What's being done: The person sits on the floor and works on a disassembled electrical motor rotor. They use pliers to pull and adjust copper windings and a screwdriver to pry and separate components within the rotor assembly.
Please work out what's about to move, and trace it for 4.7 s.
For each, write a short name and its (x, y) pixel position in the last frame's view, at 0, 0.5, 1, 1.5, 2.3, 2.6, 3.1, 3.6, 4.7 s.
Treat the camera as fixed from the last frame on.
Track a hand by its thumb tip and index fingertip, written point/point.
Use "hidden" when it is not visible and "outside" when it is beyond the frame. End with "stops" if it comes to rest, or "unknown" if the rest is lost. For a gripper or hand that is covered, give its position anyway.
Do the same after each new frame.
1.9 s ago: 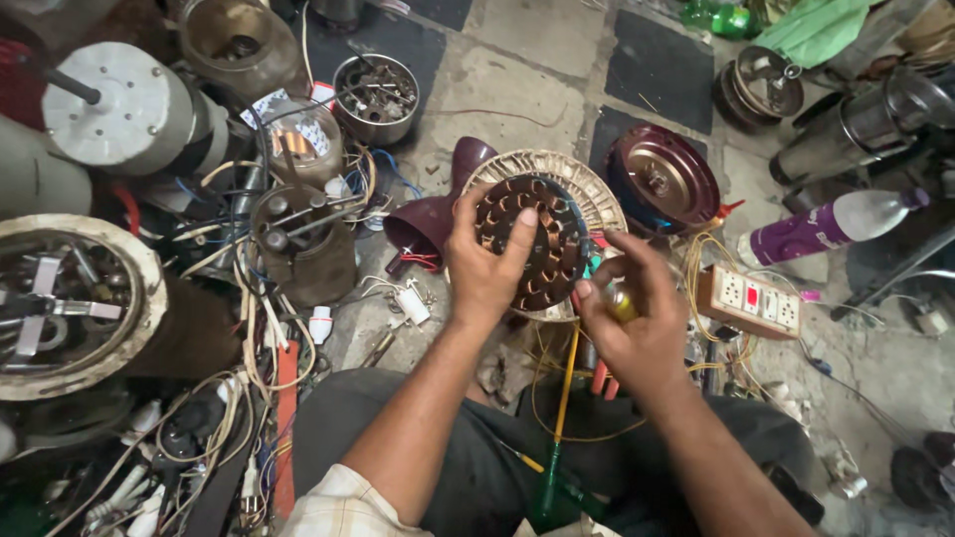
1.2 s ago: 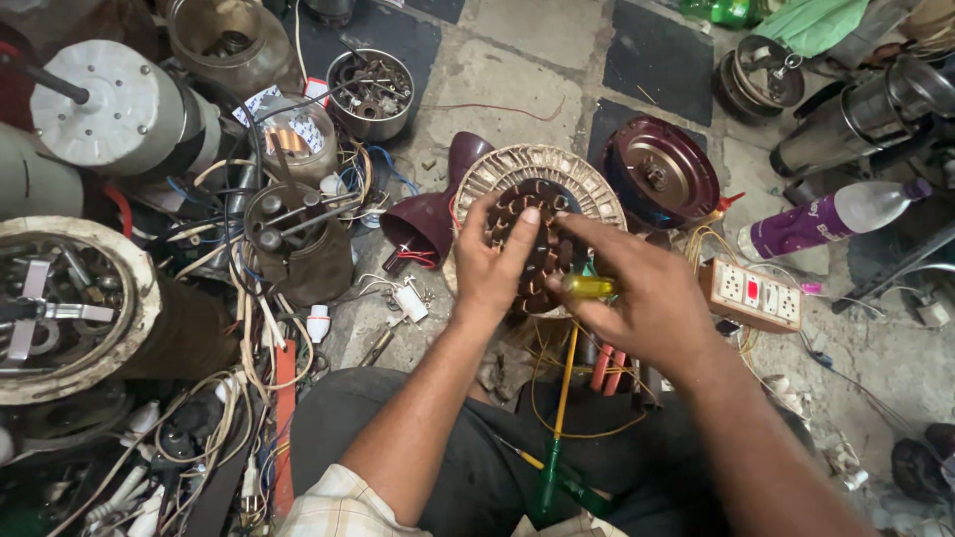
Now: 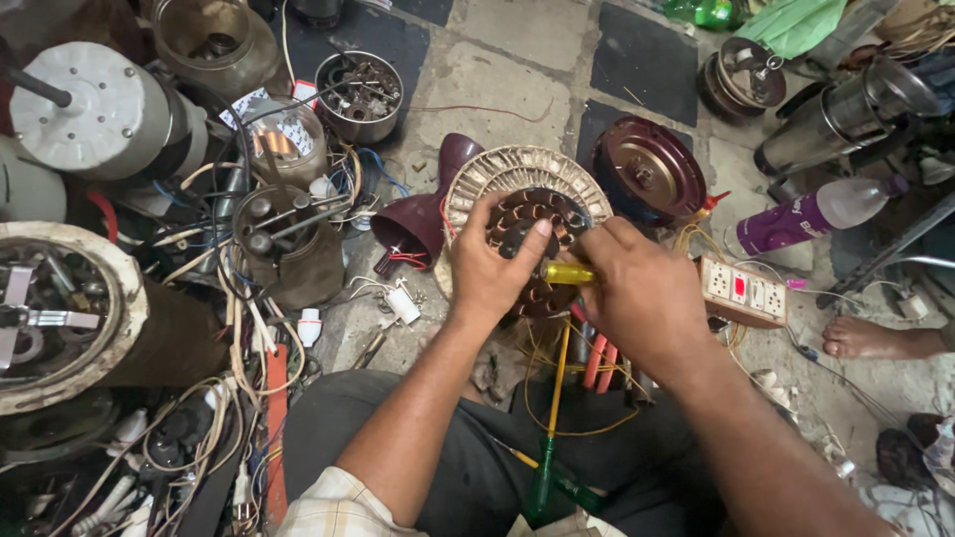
round motor rotor with copper windings: (537, 251) (536, 246) (537, 248) (539, 249) (520, 246) (545, 268) (586, 332) (630, 352) (617, 362)
yellow-handled screwdriver: (564, 273) (563, 336) (596, 376) (580, 326) (605, 396) (627, 418) hidden hidden (625, 338)
left hand: (545, 225)/(512, 195) (543, 220)/(510, 190) (542, 220)/(510, 190) (546, 222)/(512, 192) (505, 215)/(527, 221) (530, 233)/(597, 241) (568, 295)/(603, 317) (677, 381)/(637, 303) (608, 354)/(606, 349)
right hand: (586, 279)/(585, 255) (559, 306)/(567, 300) (566, 326)/(579, 312) (570, 309)/(569, 280) (557, 381)/(558, 363) (594, 407)/(601, 374) (650, 324)/(609, 256) (639, 297)/(581, 289) (650, 316)/(586, 296)

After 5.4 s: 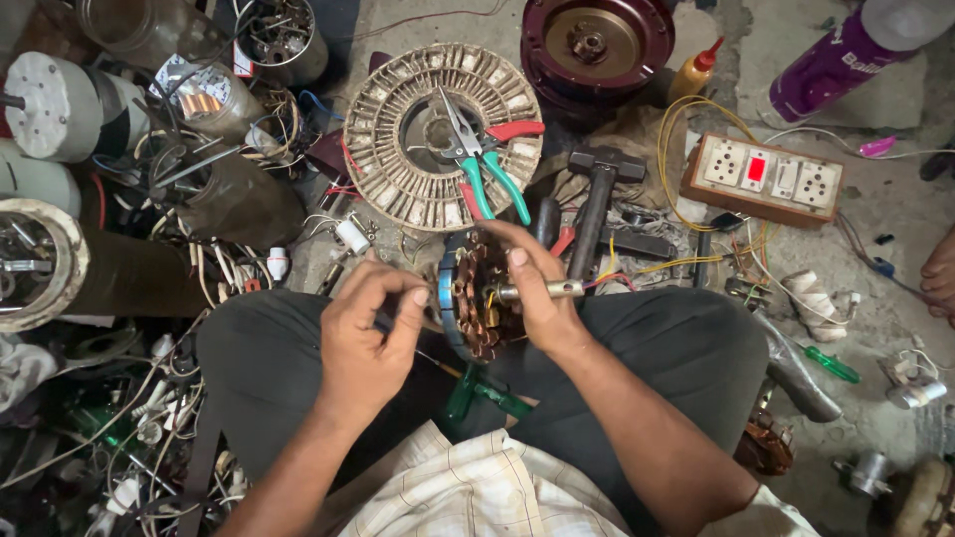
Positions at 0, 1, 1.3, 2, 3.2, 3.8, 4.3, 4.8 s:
round motor rotor with copper windings: (470, 295) (519, 321) (434, 229) (431, 196) (424, 172) (413, 171) (419, 180) (425, 180)
yellow-handled screwdriver: hidden hidden (515, 297) (494, 215) (479, 197) (456, 197) (459, 197) (465, 197)
left hand: (420, 290)/(414, 288) (505, 309)/(493, 281) (443, 237)/(417, 222) (438, 204)/(412, 196) (435, 179)/(408, 173) (432, 180)/(406, 171) (433, 188)/(406, 179) (433, 188)/(406, 179)
right hand: (517, 251)/(487, 226) (498, 256)/(465, 284) (496, 295)/(486, 316) (458, 204)/(462, 186) (450, 181)/(456, 176) (427, 181)/(432, 160) (429, 181)/(433, 172) (441, 179)/(448, 173)

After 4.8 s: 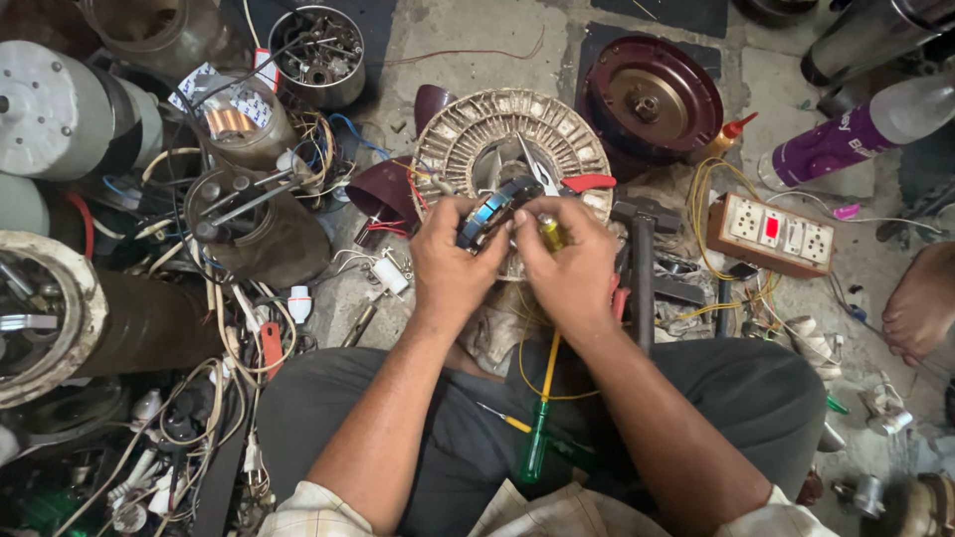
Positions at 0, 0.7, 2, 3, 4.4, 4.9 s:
yellow-handled screwdriver: (551, 234) (567, 240) (555, 219) (566, 222) stops
right hand: (524, 215)/(532, 209) (523, 229)/(520, 211) (517, 224)/(522, 226) (520, 224)/(524, 220) stops

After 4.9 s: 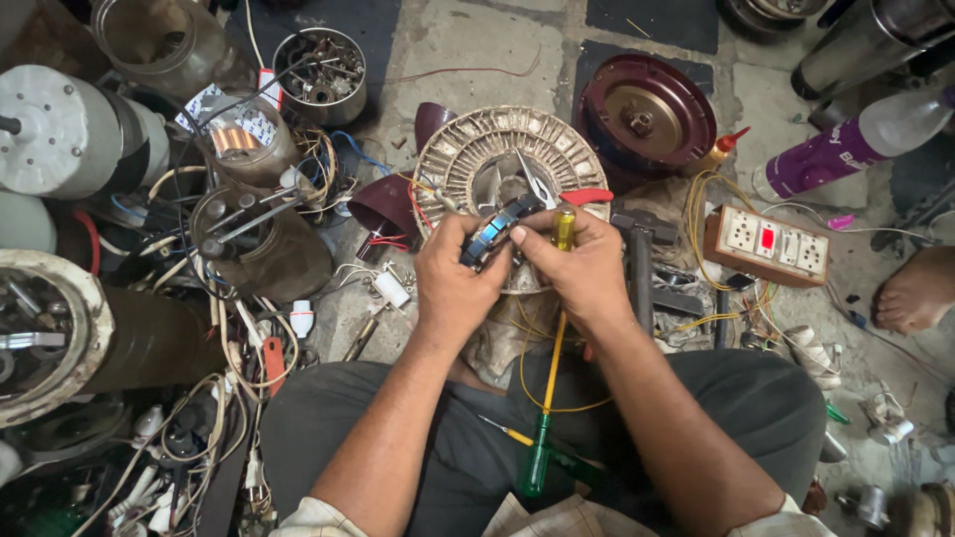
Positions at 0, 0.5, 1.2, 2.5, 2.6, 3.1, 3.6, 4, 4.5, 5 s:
round motor rotor with copper windings: (500, 231) (501, 232) (505, 235) (547, 257) stops
yellow-handled screwdriver: (564, 233) (562, 236) (560, 245) (604, 290) (605, 290) (603, 292) (604, 293) (602, 290) (598, 280) (595, 280)
left hand: (504, 242)/(482, 230) (508, 241)/(482, 231) (514, 243)/(488, 231) (556, 278)/(538, 237) (555, 276)/(537, 237) (558, 278)/(540, 239) (558, 280)/(550, 240) (558, 280)/(542, 241) (554, 283)/(536, 246) (554, 281)/(534, 245)
right hand: (520, 234)/(523, 227) (529, 233)/(527, 228) (527, 234)/(531, 231) (571, 274)/(572, 264) (571, 275)/(571, 265) (570, 277)/(571, 262) (571, 276)/(570, 260) (572, 276)/(571, 259) (580, 263)/(573, 264) (565, 271)/(567, 258)

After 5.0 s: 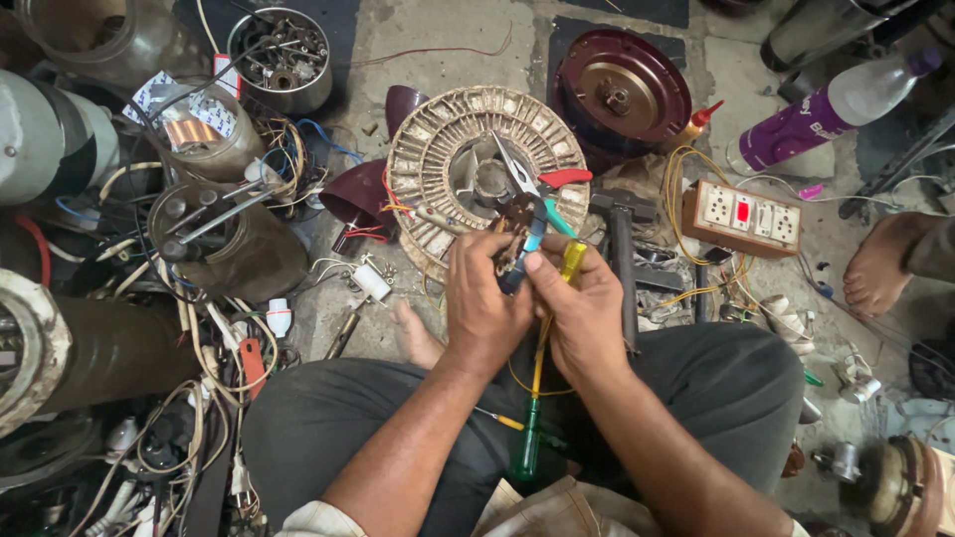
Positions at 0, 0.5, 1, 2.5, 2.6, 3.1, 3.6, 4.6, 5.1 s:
round motor rotor with copper windings: (521, 243) (522, 245) (520, 245) (510, 248) (510, 248) (510, 248) (508, 249) (495, 253) (494, 255)
yellow-handled screwdriver: (569, 265) (588, 240) (588, 246) (559, 264) (559, 264) (556, 267) (555, 267) (611, 226) (591, 225)
left hand: (527, 268)/(504, 233) (550, 297)/(532, 247) (547, 302)/(530, 251) (501, 249)/(502, 223) (501, 248)/(505, 223) (501, 247)/(499, 233) (494, 241)/(483, 230) (507, 298)/(485, 206) unknown
right hand: (538, 258)/(539, 245) (562, 232)/(555, 220) (563, 237)/(559, 216) (534, 256)/(534, 229) (533, 256)/(533, 230) (530, 259)/(530, 233) (528, 259)/(530, 234) (612, 211)/(596, 205) (591, 213)/(567, 217)

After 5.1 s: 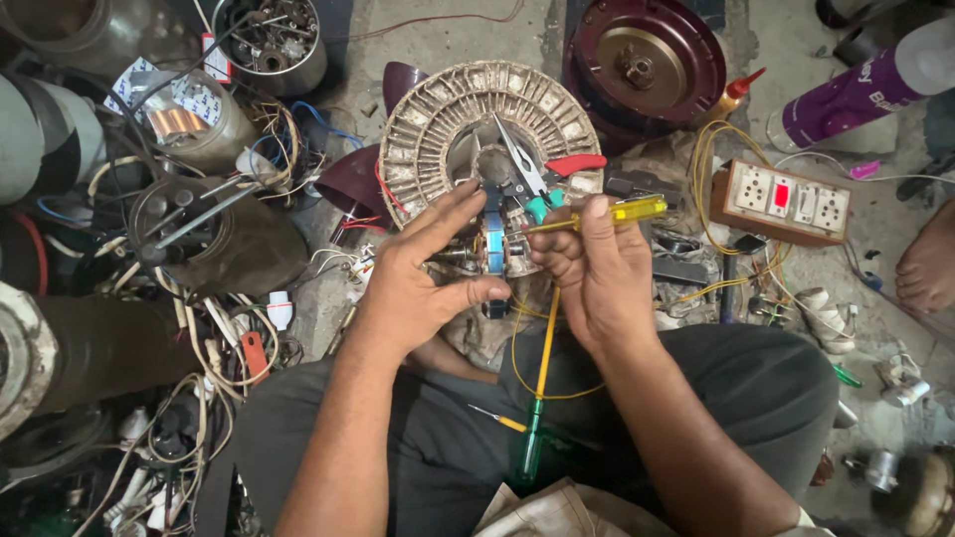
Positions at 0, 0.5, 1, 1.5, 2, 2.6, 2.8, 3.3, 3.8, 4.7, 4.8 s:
round motor rotor with copper windings: (494, 249) (493, 251) (492, 250) (492, 251) (501, 244) (523, 241) (523, 243) (516, 249) (520, 252) (500, 252) (498, 249)
yellow-handled screwdriver: (604, 216) (616, 224) (604, 237) (605, 236) (601, 223) (609, 223) (603, 217) (606, 226) (617, 218) (710, 216) (723, 217)
right hand: (604, 203)/(578, 206) (615, 209)/(589, 212) (591, 225)/(579, 220) (590, 219)/(578, 219) (591, 203)/(568, 209) (591, 199)/(560, 194) (580, 202)/(549, 198) (589, 246)/(567, 229) (588, 232)/(573, 218) (726, 190)/(662, 189) (718, 194)/(672, 185)

